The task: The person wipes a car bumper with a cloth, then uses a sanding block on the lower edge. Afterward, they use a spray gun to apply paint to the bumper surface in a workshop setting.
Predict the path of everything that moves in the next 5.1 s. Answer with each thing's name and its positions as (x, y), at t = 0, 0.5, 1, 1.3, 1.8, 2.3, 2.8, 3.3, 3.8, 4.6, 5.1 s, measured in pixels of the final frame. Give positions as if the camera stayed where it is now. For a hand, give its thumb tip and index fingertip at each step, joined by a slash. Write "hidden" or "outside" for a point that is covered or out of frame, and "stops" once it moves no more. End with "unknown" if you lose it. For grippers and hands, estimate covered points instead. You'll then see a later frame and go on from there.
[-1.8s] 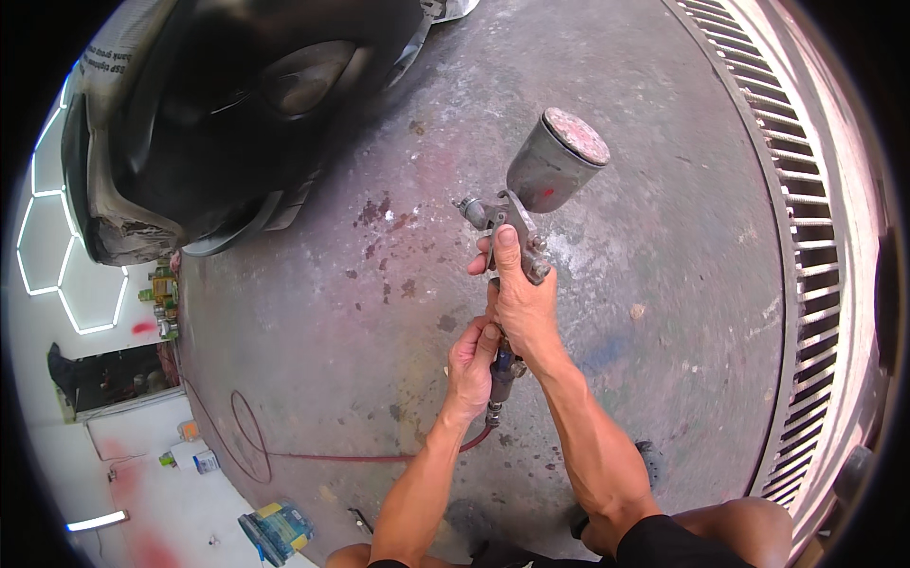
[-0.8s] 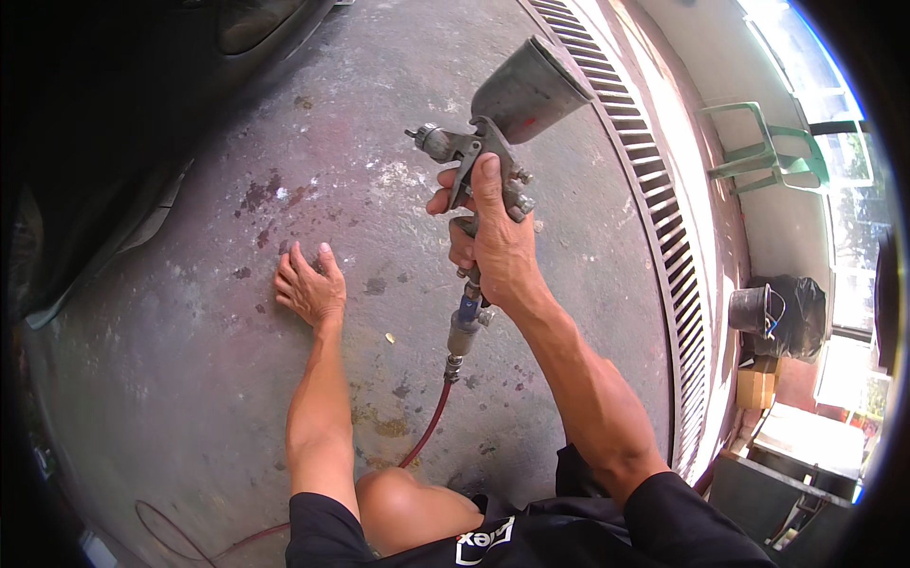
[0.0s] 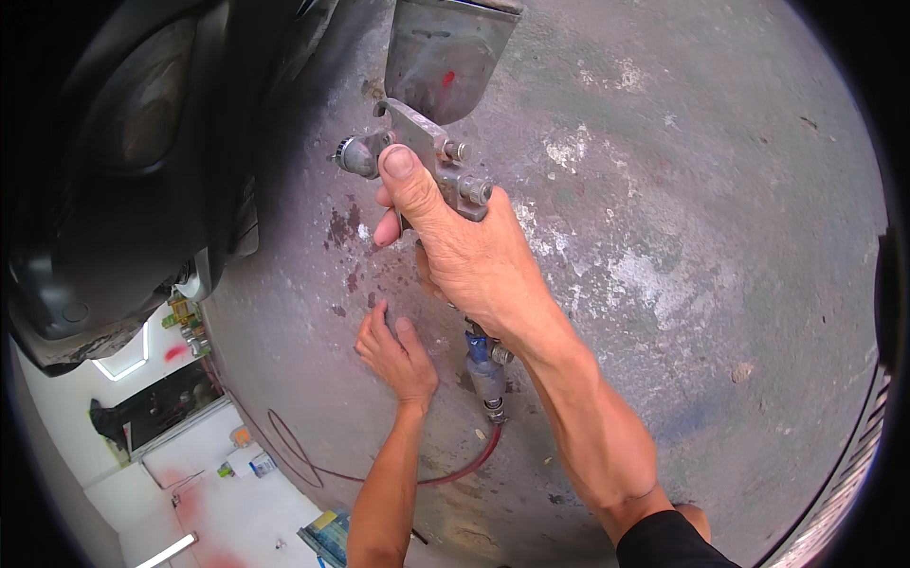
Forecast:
metal spray gun with paint cup: (424, 149) (444, 22) (451, 17) outside (389, 101) (392, 90) (358, 135) (392, 68) (378, 115) (460, 36) (326, 179)
left hand: (405, 321)/(381, 302) (390, 332)/(370, 313) (388, 334)/(369, 316) (388, 336)/(368, 319) (376, 343)/(359, 329) (373, 345)/(361, 334) (370, 344)/(362, 332) (368, 348)/(359, 336) (376, 351)/(359, 343) (400, 423)/(362, 398) (401, 429)/(366, 401)
right hand: (387, 144)/(387, 215) outside/(410, 100) outside/(417, 91) outside (369, 82)/(357, 176) (362, 77)/(365, 168) (328, 122)/(335, 202) (355, 53)/(352, 137) (352, 101)/(362, 193) outside/(396, 62) (299, 175)/(314, 247)

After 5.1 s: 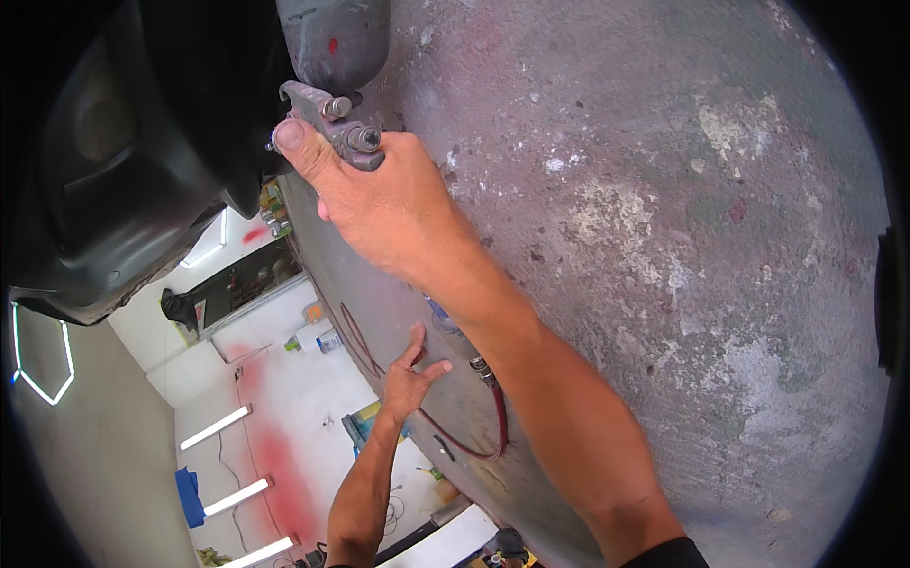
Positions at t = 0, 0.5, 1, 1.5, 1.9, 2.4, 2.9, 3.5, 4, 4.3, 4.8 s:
metal spray gun with paint cup: (334, 121) (345, 222) (146, 69) (254, 323) hidden hidden (115, 442) (150, 443) (144, 489) (138, 463) (139, 456)
left hand: (450, 367)/(422, 328) (460, 365)/(435, 325) (465, 356)/(436, 314) (469, 353)/(440, 310) (468, 349)/(438, 307) (474, 347)/(444, 305) (486, 338)/(454, 295) (490, 336)/(458, 293) (492, 333)/(459, 290) (487, 336)/(455, 293) (496, 332)/(464, 288)
right hand: (283, 130)/(330, 208) (295, 271)/(336, 276) (86, 365)/(302, 264) (214, 418)/(313, 380) unknown

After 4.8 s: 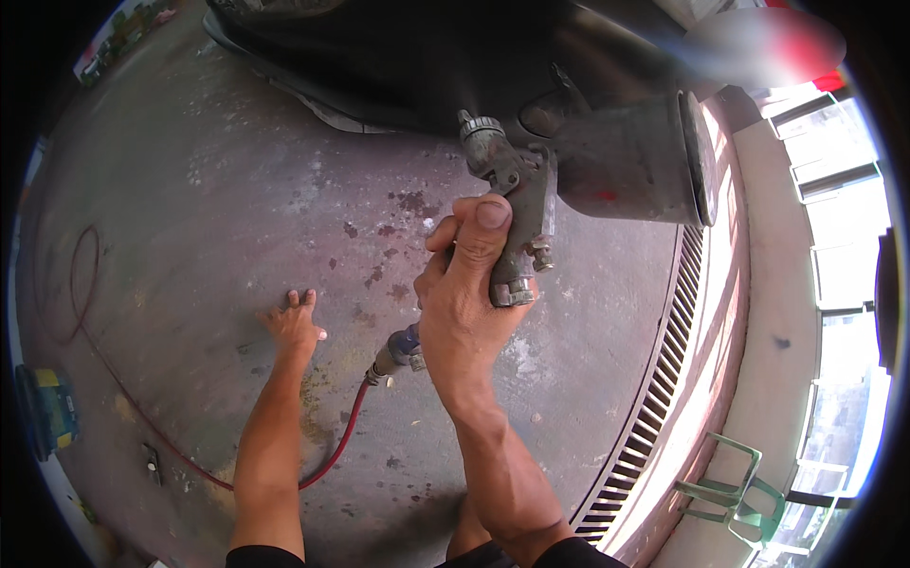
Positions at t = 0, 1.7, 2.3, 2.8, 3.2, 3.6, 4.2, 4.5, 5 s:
metal spray gun with paint cup: (529, 199) hidden hidden (844, 289) (704, 343) (658, 302) (677, 270) (648, 235) (718, 298)
left hand: (320, 337)/(307, 292) (326, 336)/(316, 294) (320, 334)/(308, 290) (317, 331)/(305, 289) (274, 472)/(255, 423) outside outside outside outside

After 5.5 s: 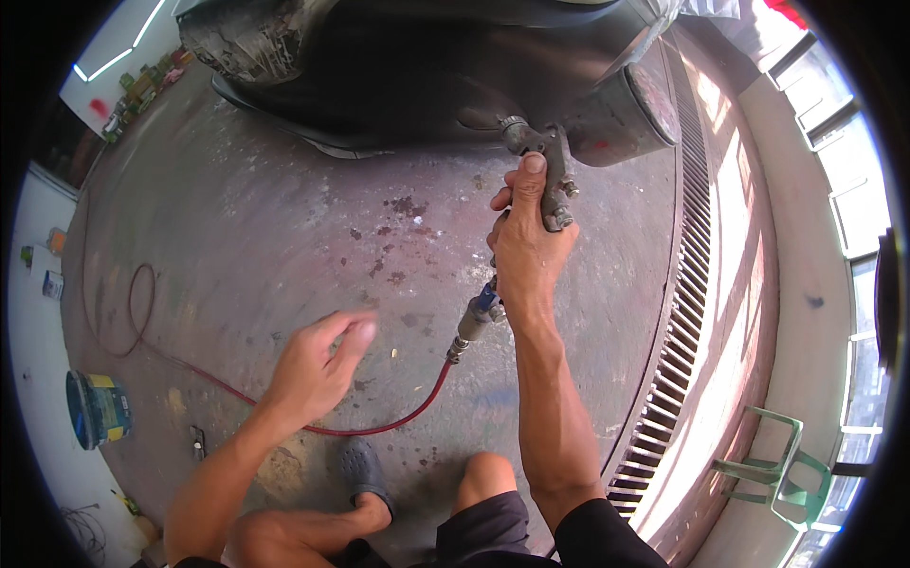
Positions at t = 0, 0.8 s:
metal spray gun with paint cup: (555, 159) (675, 210)
left hand: (364, 328)/(368, 318) (610, 261)/(620, 268)
right hand: (534, 157)/(508, 188) (679, 190)/(649, 205)

